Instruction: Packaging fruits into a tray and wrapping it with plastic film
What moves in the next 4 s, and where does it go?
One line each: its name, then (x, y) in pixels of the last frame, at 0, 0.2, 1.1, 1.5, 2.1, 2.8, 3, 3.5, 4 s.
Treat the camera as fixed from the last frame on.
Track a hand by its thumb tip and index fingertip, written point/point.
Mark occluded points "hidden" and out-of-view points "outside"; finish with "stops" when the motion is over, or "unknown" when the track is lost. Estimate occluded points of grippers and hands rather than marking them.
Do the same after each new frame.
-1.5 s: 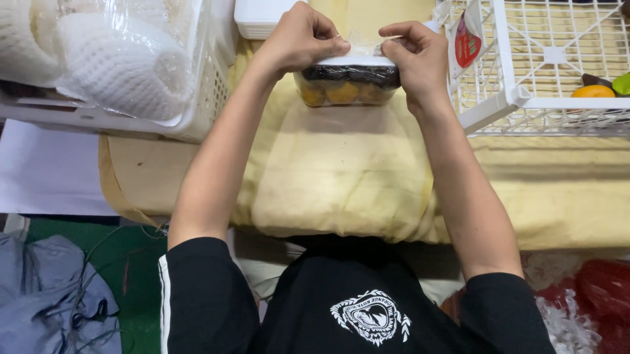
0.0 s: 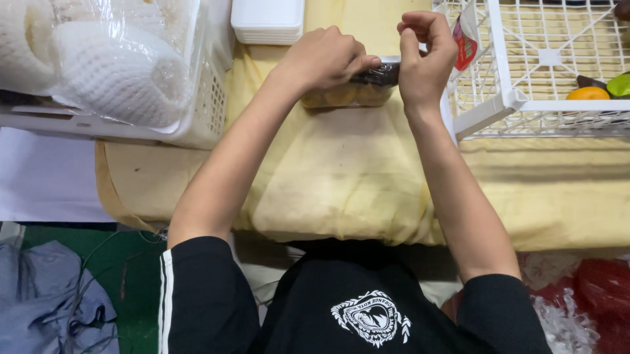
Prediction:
plastic-wrapped white tray of orange and dark fruits: (350, 81) (346, 81) (353, 67) (338, 47) (349, 61) (355, 60) (358, 58) (352, 51) (289, 47)
left hand: (379, 60)/(343, 73) (367, 40)/(332, 65) (305, 33)/(319, 42) (307, 49)/(309, 33) (292, 44)/(332, 38) (294, 42)/(308, 24) (304, 40)/(322, 23) (310, 84)/(289, 35) (245, 75)/(217, 14)
right hand: (407, 35)/(399, 23) (368, 78)/(372, 58) (387, 27)/(410, 52) (394, 29)/(385, 40) (392, 42)/(367, 38) (404, 45)/(381, 38) (407, 47)/(383, 37) (402, 42)/(368, 25) (354, 21)/(323, 17)

